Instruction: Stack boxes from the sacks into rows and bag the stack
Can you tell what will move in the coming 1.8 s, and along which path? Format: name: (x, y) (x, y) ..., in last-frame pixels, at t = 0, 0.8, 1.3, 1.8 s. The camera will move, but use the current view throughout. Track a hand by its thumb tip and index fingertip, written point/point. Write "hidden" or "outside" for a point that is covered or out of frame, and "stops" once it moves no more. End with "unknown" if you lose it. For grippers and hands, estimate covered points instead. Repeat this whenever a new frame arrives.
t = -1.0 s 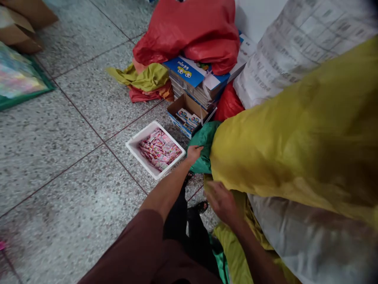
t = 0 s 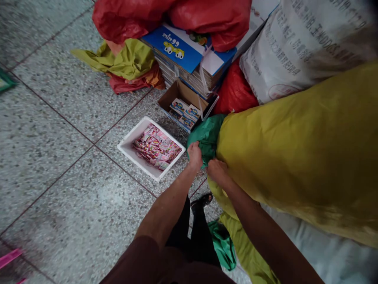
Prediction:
left hand: (197, 142)/(199, 144) (199, 137)/(197, 140) (199, 161)/(195, 157) (274, 281)/(264, 266)
right hand: (208, 167)/(209, 169) (207, 177)/(211, 163) (207, 219)/(208, 212) outside/(262, 276)

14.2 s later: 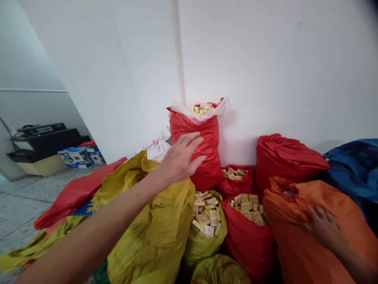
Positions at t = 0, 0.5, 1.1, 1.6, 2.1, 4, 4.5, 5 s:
left hand: (203, 157)/(203, 139) (210, 169)/(207, 161) (205, 187)/(210, 178) unknown

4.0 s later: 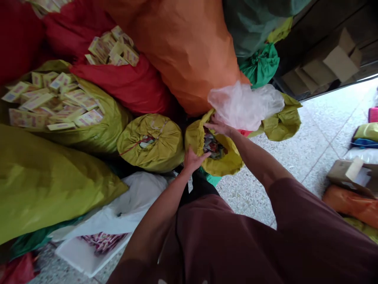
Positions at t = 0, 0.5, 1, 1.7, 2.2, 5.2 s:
small yellow sack of green boxes: (282, 120) (282, 120) (282, 120) (286, 114) (280, 112) (296, 93)
left hand: (209, 154)/(189, 146) (179, 148)/(182, 153) (187, 149)/(184, 158) (282, 149)/(276, 149) (277, 115)/(271, 118) (332, 79)/(322, 91)

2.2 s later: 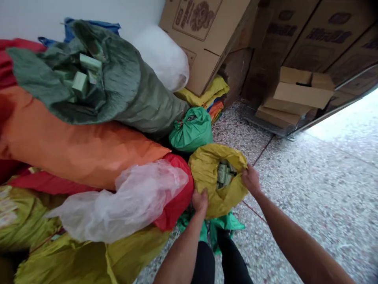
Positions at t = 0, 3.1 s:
small yellow sack of green boxes: (219, 178) (210, 160)
left hand: (207, 187)/(205, 188) (245, 137)/(251, 148)
right hand: (245, 169)/(242, 167) (184, 133)/(183, 129)

